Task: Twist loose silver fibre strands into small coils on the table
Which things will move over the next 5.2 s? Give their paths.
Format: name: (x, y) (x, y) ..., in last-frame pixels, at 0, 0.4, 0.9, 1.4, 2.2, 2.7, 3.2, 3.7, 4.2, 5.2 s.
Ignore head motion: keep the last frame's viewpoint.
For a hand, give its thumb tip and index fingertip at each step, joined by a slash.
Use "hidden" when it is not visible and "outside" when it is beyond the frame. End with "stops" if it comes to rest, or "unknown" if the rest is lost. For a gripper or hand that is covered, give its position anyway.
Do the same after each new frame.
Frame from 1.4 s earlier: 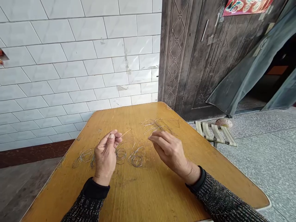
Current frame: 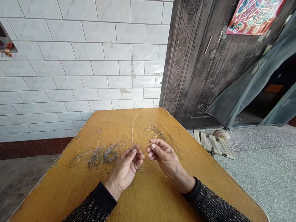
silver fibre strand: (134, 143) (134, 144) (143, 154) (142, 151) (143, 156) (143, 156) (143, 156) (145, 155) (144, 154) (145, 158)
left hand: (138, 151)/(138, 147) (137, 150)/(138, 148) (139, 150)/(141, 148) (141, 154)/(145, 148) (140, 158)/(147, 158) (142, 159)/(142, 169) (139, 163)/(137, 171) (143, 159)/(146, 165) (145, 160)/(147, 161) (146, 163)/(145, 167)
right hand: (152, 145)/(150, 143) (151, 144)/(152, 146) (149, 152)/(146, 149) (151, 155)/(145, 153) (150, 159)/(146, 158) (149, 160)/(147, 160) (147, 159)/(143, 158) (150, 153)/(149, 157) (150, 154)/(148, 159) (146, 156)/(146, 162)

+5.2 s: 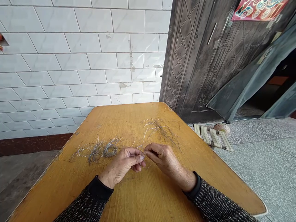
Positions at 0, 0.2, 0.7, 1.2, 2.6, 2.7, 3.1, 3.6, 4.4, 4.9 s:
left hand: (146, 157)/(144, 161) (146, 157)/(145, 163) (144, 156)/(142, 159) (143, 154)/(141, 156) (142, 153)/(139, 156) (143, 154)/(139, 157) (144, 153)/(142, 158) (144, 155)/(142, 157) (145, 157)/(146, 156) (144, 153)/(144, 156)
right hand: (146, 151)/(146, 156) (145, 151)/(146, 155) (143, 150)/(145, 154) (147, 147)/(149, 153) (148, 149)/(149, 154) (148, 149)/(150, 154) (150, 148)/(147, 148) (149, 151)/(143, 144) (148, 150)/(143, 148) (149, 148)/(144, 146)

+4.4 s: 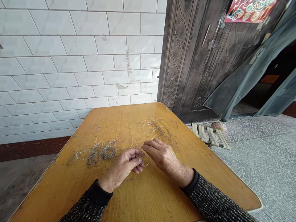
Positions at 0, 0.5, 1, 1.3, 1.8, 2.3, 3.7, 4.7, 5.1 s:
silver fibre strand: (144, 155) (144, 155) (142, 151) (142, 149) (140, 154) (140, 154) (140, 140) (141, 153) (142, 153)
left hand: (144, 158)/(145, 158) (143, 154)/(142, 157) (139, 150)/(139, 153) (141, 151)/(141, 155) (141, 153)/(141, 159) (140, 153)/(139, 156) (133, 145)/(130, 147) (141, 151)/(141, 155) (142, 153)/(141, 157)
right hand: (146, 151)/(141, 150) (147, 149)/(142, 147) (145, 148)/(144, 143) (147, 147)/(144, 145) (143, 157)/(141, 155) (144, 152)/(143, 144) (153, 139)/(151, 141) (143, 147)/(141, 150) (143, 146)/(140, 144)

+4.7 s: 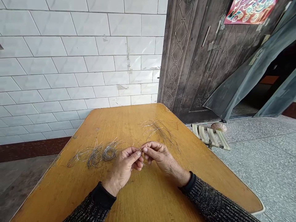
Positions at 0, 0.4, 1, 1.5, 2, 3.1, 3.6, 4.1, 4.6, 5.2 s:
silver fibre strand: (142, 154) (143, 155) (145, 156) (145, 154) (145, 154) (142, 147) stops
left hand: (142, 152)/(142, 156) (143, 154)/(143, 159) (144, 153)/(142, 156) (143, 152)/(140, 154) (141, 152)/(139, 153) (135, 147)/(139, 148) (140, 151)/(140, 149) (140, 152)/(139, 152) stops
right hand: (144, 148)/(142, 152) (144, 148)/(141, 145) (146, 145)/(145, 143) (152, 139)/(150, 139) (152, 140)/(151, 139) (147, 146)/(147, 152) stops

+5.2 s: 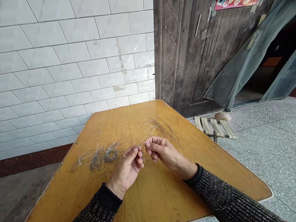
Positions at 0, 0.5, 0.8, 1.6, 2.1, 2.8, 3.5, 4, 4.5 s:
silver fibre strand: (143, 146) (144, 149) (144, 151) (143, 148) (145, 149) (140, 149) (141, 152) (140, 150) (138, 147)
left hand: (139, 150)/(139, 151) (142, 155)/(142, 157) (143, 157)/(142, 159) (142, 149)/(142, 153) (143, 153)/(142, 153) (139, 149)/(139, 151) (141, 150)/(138, 153) (137, 148)/(136, 149) (137, 148)/(136, 150)
right hand: (146, 144)/(146, 147) (147, 144)/(147, 148) (146, 145)/(147, 150) (143, 143)/(145, 149) (146, 141)/(145, 144) (143, 156)/(142, 154) (143, 154)/(145, 161) (143, 150)/(144, 155) (143, 151)/(144, 153)

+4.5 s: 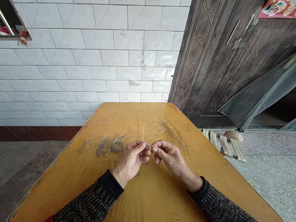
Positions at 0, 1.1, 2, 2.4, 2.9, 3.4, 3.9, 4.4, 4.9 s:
silver fibre strand: hidden hidden hidden hidden hidden (166, 129) (171, 125) (174, 125) (177, 127)
left hand: (147, 144)/(145, 146) (140, 137)/(142, 139) (140, 137)/(142, 141) (142, 138)/(144, 143) (144, 140)/(146, 145) (144, 141)/(146, 145) stops
right hand: (153, 149)/(153, 150) (154, 143)/(157, 152) (156, 146)/(160, 154) (182, 127)/(179, 128) (167, 136)/(170, 138) (172, 137)/(171, 139) (178, 127)/(176, 128) (186, 120)/(184, 122) (194, 119)/(195, 123)

